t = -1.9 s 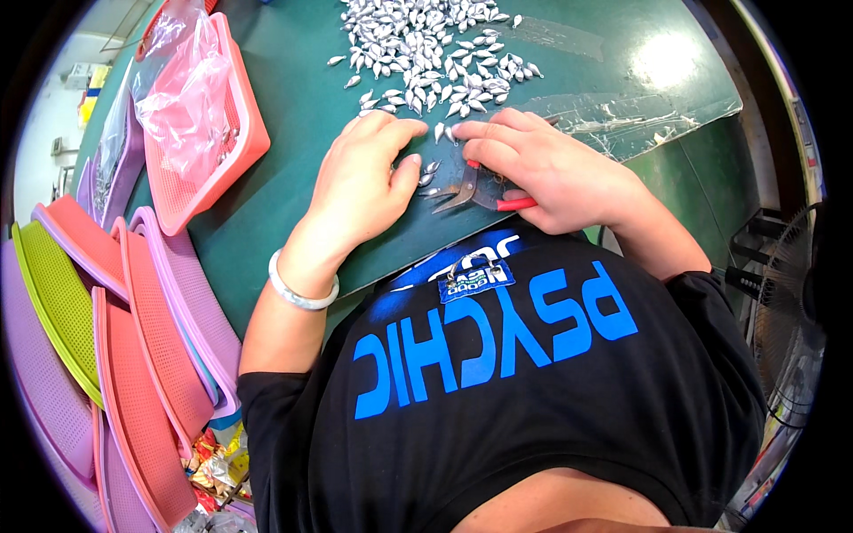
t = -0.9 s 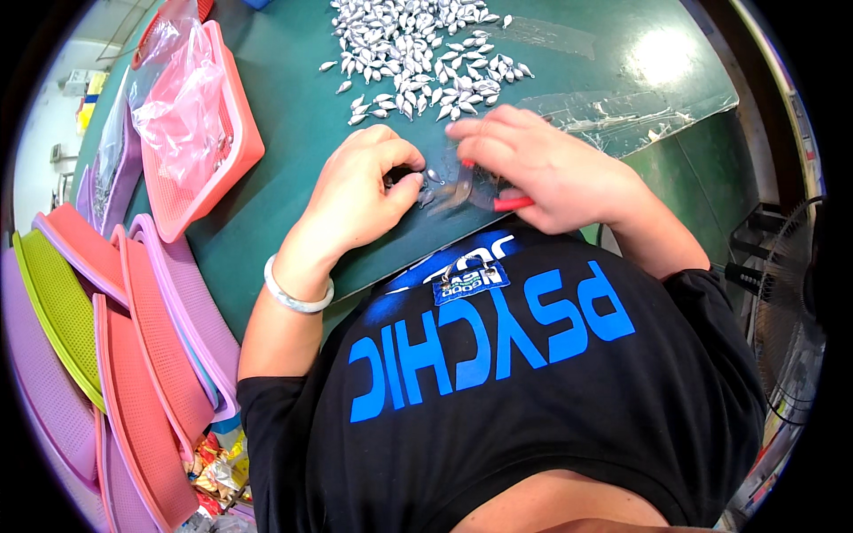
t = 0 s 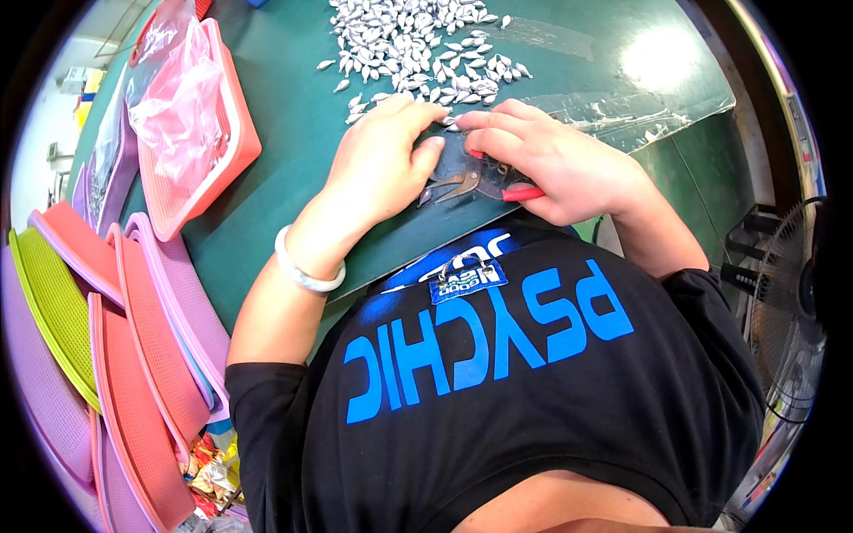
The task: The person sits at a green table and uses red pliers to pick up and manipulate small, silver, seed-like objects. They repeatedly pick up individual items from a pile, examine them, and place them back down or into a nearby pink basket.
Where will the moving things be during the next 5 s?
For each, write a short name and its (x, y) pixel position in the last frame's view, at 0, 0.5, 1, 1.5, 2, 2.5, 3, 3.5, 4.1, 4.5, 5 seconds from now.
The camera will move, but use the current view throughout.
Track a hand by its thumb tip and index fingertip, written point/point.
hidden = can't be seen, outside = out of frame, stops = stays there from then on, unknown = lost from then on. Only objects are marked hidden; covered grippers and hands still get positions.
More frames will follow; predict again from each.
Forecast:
red-handled pliers: (482, 181) (489, 181) (481, 191) (483, 183) (479, 175) (481, 177) (482, 173) (478, 183) (467, 197) (443, 164) (452, 180)
left hand: (430, 140)/(439, 115) (421, 144)/(423, 135) (410, 140)/(424, 121) (432, 160)/(438, 148) (427, 137)/(434, 121) (424, 153)/(421, 141) (439, 125)/(440, 115) (413, 132)/(398, 136) (396, 158)/(415, 146) (372, 140)/(388, 123) (366, 137)/(400, 110)
right hand: (518, 186)/(476, 149) (526, 186)/(484, 149) (519, 192)/(480, 160) (520, 187)/(478, 150) (514, 184)/(475, 147) (517, 183)/(478, 147) (517, 181)/(476, 142) (517, 185)/(472, 150) (505, 196)/(458, 164) (483, 161)/(441, 129) (493, 181)/(446, 151)

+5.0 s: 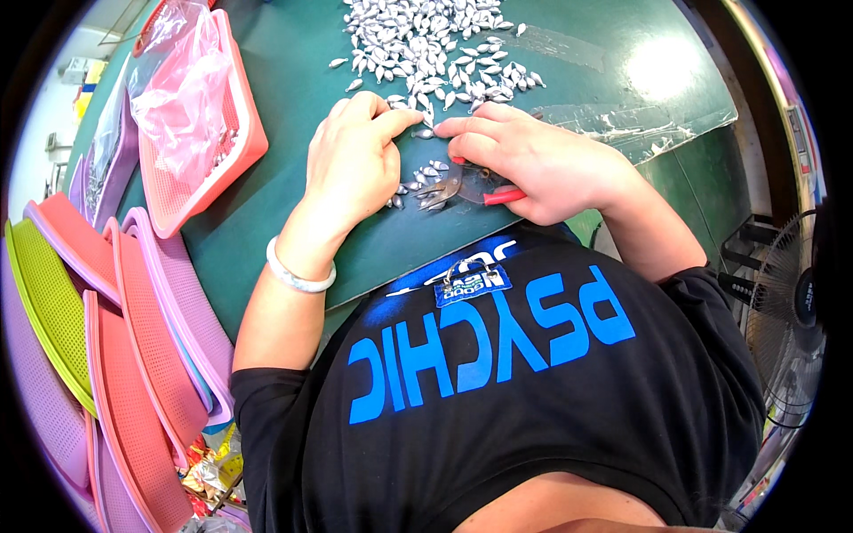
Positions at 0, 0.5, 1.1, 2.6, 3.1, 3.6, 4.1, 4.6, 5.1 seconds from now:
red-handled pliers: (464, 185) (462, 176) (452, 165) (430, 166) (456, 152) (480, 120) (483, 123) (484, 129) (484, 130)
silver teardrop bead: hidden hidden hidden (397, 137) (391, 154) stops
left hand: (378, 138)/(413, 112) (377, 143)/(414, 118) (373, 138)/(403, 120) (357, 137)/(388, 127) (392, 106)/(397, 89) (414, 104)/(411, 91) (422, 109)/(417, 93) (417, 117)/(427, 104) (422, 118)/(426, 124)
right hand: (504, 188)/(459, 156) (498, 179)/(458, 143) (489, 171)/(452, 132) (468, 170)/(432, 137) (489, 170)/(456, 127) (489, 163)/(470, 123) (490, 167)/(474, 141) (496, 166)/(479, 143) (498, 166)/(483, 143)

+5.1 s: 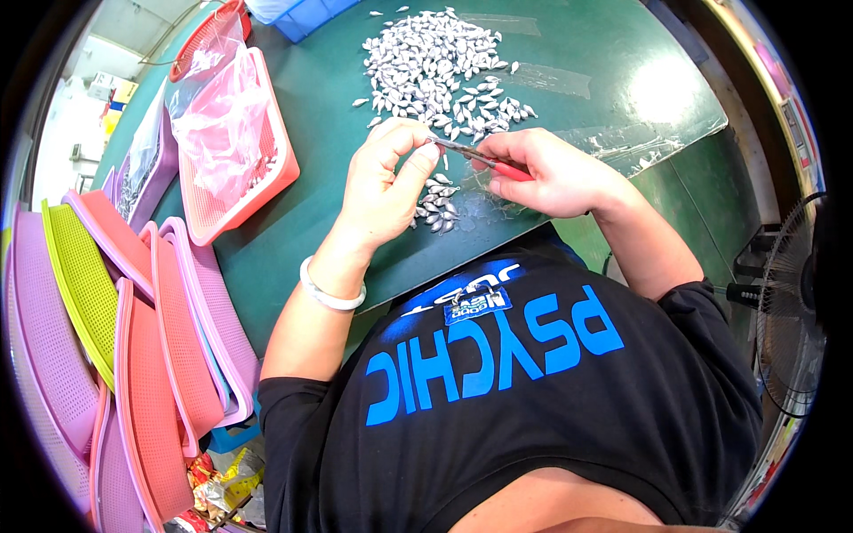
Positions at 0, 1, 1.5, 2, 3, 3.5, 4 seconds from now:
red-handled pliers: (484, 159) (483, 155) (480, 156) (472, 156) (495, 158) (451, 160) (438, 179)
left hand: (430, 149)/(433, 154) (429, 144)/(432, 143) (429, 150)/(435, 155) (424, 148)/(429, 153) (369, 212)/(372, 189) (366, 213)/(384, 195) (375, 232)/(397, 214)
right hand: (497, 189)/(484, 170) (494, 188)/(478, 171) (496, 182)/(487, 166) (488, 174)/(477, 151) (510, 180)/(495, 147) (475, 178)/(437, 141) (466, 185)/(418, 160)

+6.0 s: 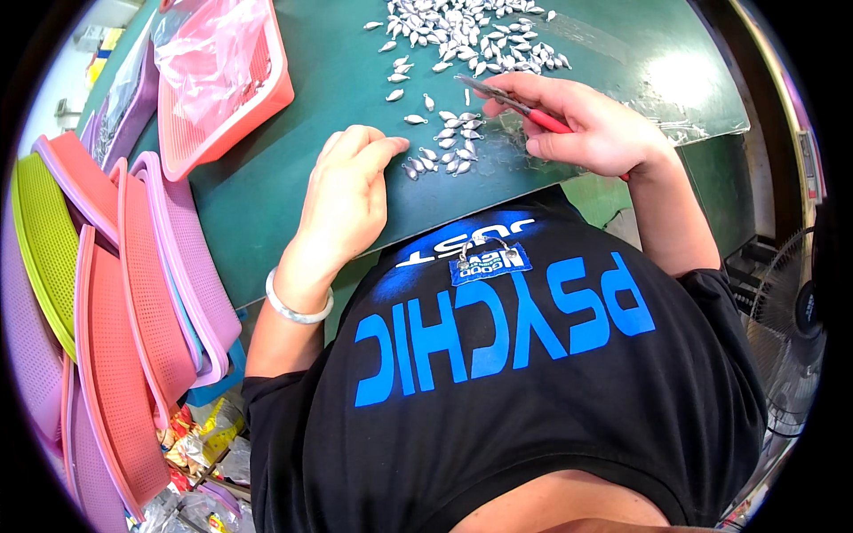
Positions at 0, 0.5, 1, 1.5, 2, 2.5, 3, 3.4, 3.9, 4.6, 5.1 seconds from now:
red-handled pliers: (513, 105) (500, 116) (504, 130) (512, 142) (539, 138) (548, 123) (534, 114) (536, 114) (533, 119) stops
silver teardrop bead: hidden hidden hidden hidden hidden (473, 75) (490, 73) (494, 84) (484, 84) stops
left hand: (374, 165)/(401, 151) (389, 162)/(422, 138) (406, 178)/(444, 164) (435, 160)/(466, 150) (461, 148)/(470, 144) (469, 72)/(470, 63) (492, 79)/(480, 44) (494, 92)/(495, 80) (477, 91)/(489, 91) (479, 84)/(479, 99) (476, 87)/(485, 95)
right hand: (535, 143)/(481, 86) (524, 153)/(469, 96) (531, 164)/(471, 107) (538, 173)/(481, 118) (559, 173)/(510, 111) (558, 165)/(529, 114) (540, 155)/(520, 127) (542, 151)/(524, 131) (538, 157)/(514, 132) (535, 133)/(525, 101) (536, 151)/(515, 128)

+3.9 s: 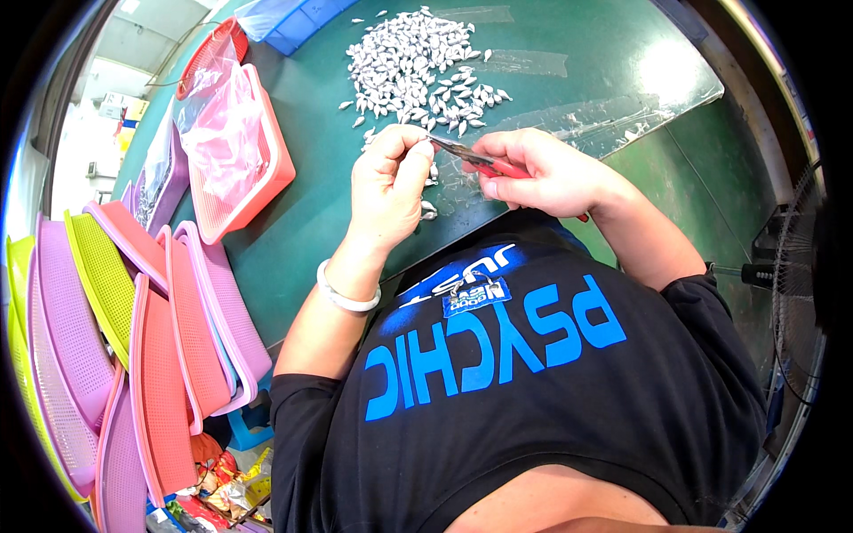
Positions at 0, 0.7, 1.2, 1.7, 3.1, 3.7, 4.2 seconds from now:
red-handled pliers: (475, 159) (474, 156) (474, 157) (472, 160) (474, 139) (468, 151) (469, 166)
silver teardrop bead: (426, 140) (422, 137) (421, 139) (419, 142) (377, 182) (377, 190) hidden
left hand: (422, 148)/(433, 145) (423, 142)/(427, 153) (419, 145)/(430, 149) (420, 147)/(426, 157) (382, 189)/(379, 182) (383, 198)/(375, 191) (374, 209)/(377, 194)
right hand: (482, 191)/(464, 174) (483, 170)/(468, 144) (485, 186)/(467, 170) (484, 180)/(466, 160) (487, 168)/(468, 124) (484, 172)/(462, 132) (504, 177)/(456, 148)

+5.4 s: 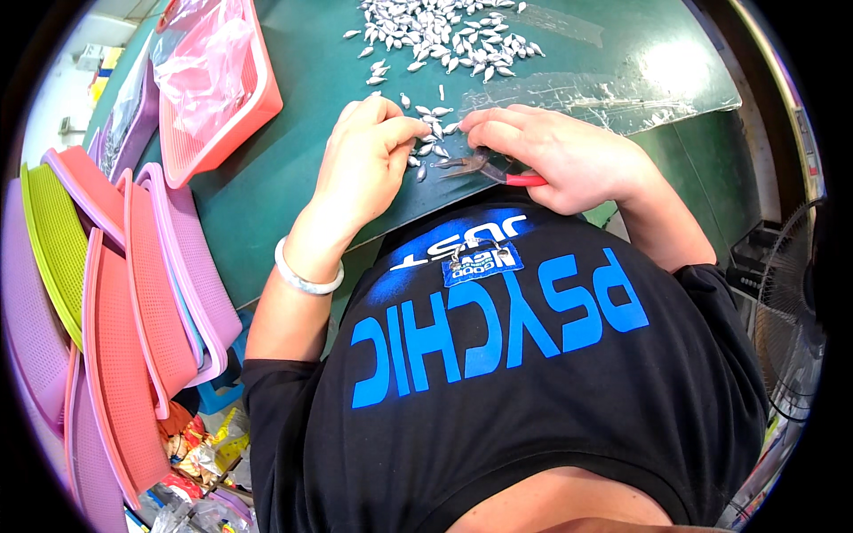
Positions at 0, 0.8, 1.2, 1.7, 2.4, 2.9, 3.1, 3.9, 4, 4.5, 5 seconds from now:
red-handled pliers: (486, 165) (519, 147) (523, 142) (522, 141) (505, 144) (500, 148) (514, 125) (524, 114) (527, 116) (523, 113) (491, 121)
silver teardrop bead: hidden (413, 112) (384, 32) hidden hidden hidden hidden hidden hidden hidden hidden
silver teardrop bead: hidden hidden hidden hidden hidden hidden hidden (443, 154) (445, 155) (427, 112) (433, 106)
left hand: (406, 142)/(421, 129) (411, 117)/(411, 113) (375, 29)/(380, 30) outside (401, 156)/(405, 139) (400, 149)/(412, 140) (394, 169)/(425, 156) (430, 159)/(434, 147) (432, 159)/(435, 148) (426, 125)/(418, 113) (429, 117)/(419, 104)
right hand: (530, 175)/(479, 144) (555, 164)/(514, 126) (555, 160)/(520, 121) (557, 158)/(521, 117) (541, 158)/(502, 117) (533, 160)/(496, 119) (543, 143)/(513, 96) (541, 138)/(519, 83) (542, 139)/(524, 85) (539, 146)/(517, 80) (499, 155)/(476, 114)

